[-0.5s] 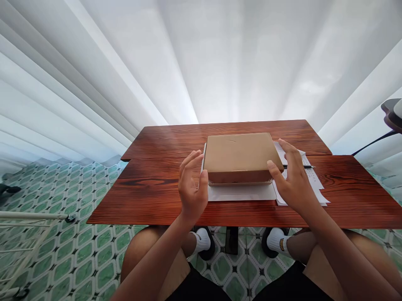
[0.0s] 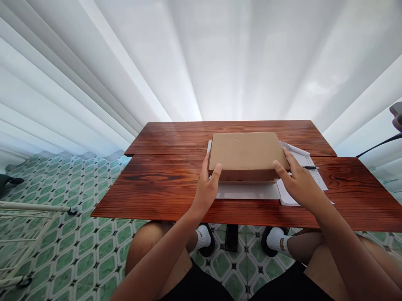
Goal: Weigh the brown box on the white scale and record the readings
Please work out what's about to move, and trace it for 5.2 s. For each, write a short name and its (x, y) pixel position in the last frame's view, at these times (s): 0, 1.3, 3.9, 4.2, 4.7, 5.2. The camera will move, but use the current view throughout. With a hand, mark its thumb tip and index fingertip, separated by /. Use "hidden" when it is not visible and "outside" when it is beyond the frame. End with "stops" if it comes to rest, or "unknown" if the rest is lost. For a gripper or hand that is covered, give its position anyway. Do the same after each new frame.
brown cardboard box: (247, 156) (231, 148) (179, 155) (177, 157) (170, 156) (170, 156)
left hand: (218, 163)/(212, 151) (192, 161)/(188, 141) (139, 161)/(132, 145) (136, 160)/(137, 139) (229, 199)/(232, 196) (253, 217)/(255, 218)
right hand: (274, 162)/(283, 148) (257, 162)/(269, 141) (192, 160)/(198, 142) (194, 162)/(199, 146) (250, 172)/(245, 173) (309, 161)/(300, 164)

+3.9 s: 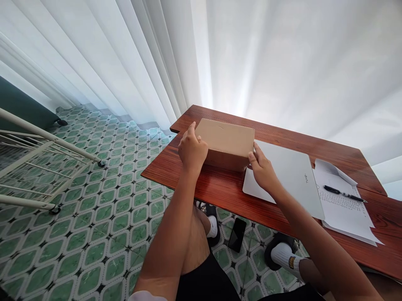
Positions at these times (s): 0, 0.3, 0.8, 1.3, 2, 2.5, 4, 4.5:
black pen: (344, 194) (344, 194) (344, 194) (344, 194) (334, 190) (337, 189) (401, 216) (401, 215)
left hand: (197, 139)/(194, 122) (204, 138)/(211, 119) (288, 202)/(290, 200) (295, 227)/(300, 228) (373, 243)/(380, 237) (362, 241)/(358, 234) stops
right hand: (249, 153)/(253, 138) (252, 156)/(254, 142) (315, 183)/(303, 182) (374, 191)/(357, 191) (351, 195)/(346, 189) (351, 198)/(348, 194) (361, 200)/(369, 211) (360, 200)/(369, 211)

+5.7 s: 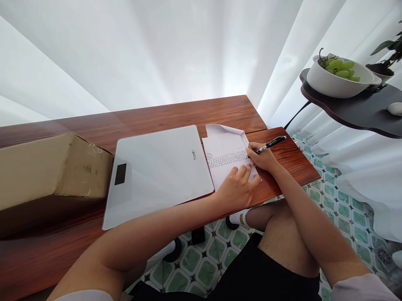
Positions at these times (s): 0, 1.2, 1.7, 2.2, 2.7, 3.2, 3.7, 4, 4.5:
black pen: (268, 145) (227, 141) (224, 148) (223, 150) (217, 155) stops
left hand: (251, 188)/(252, 180) (253, 189)/(252, 184) (252, 188)/(250, 186) (260, 196)/(252, 196) (234, 204)/(233, 197) (186, 208)/(188, 204) (126, 208)/(131, 202) (90, 206)/(100, 201) outside
right hand: (245, 150)/(254, 156) (239, 143)/(239, 137) (234, 143)/(232, 141) (230, 145)/(230, 148) (226, 150)/(224, 153) (225, 152)/(225, 155) (219, 158)/(222, 160) (221, 159)/(224, 163) (224, 163)/(227, 168)

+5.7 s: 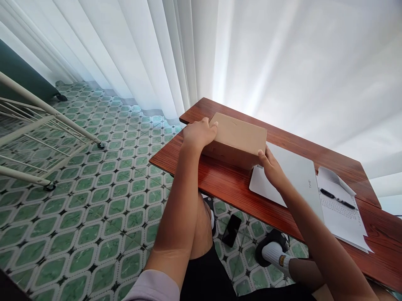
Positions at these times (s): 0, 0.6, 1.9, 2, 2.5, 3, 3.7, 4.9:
brown cardboard box: (234, 141) (235, 141) (253, 131) (254, 131) (287, 138) (304, 152) (317, 166) (313, 172)
left hand: (215, 123)/(207, 122) (215, 126)/(208, 126) (228, 114)/(226, 109) (229, 114)/(228, 109) (260, 121)/(262, 115) unknown
right hand: (260, 151)/(260, 140) (258, 151)/(254, 143) (282, 149)/(272, 142) (284, 150)/(273, 142) (321, 163)/(307, 154) (353, 186)/(332, 173) (359, 193)/(342, 180) (364, 199)/(342, 183)

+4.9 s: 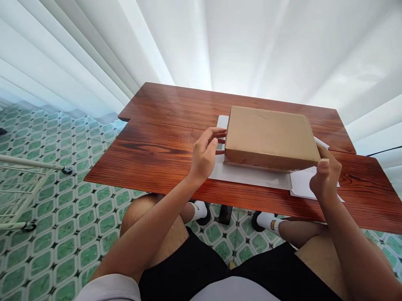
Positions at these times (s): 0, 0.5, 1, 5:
left hand: (217, 140)/(226, 132) (225, 169)/(227, 162) (275, 241)/(287, 220) (270, 218)/(278, 218)
right hand: (322, 158)/(305, 143) (345, 178)/(321, 185) (255, 213)/(253, 203) unknown

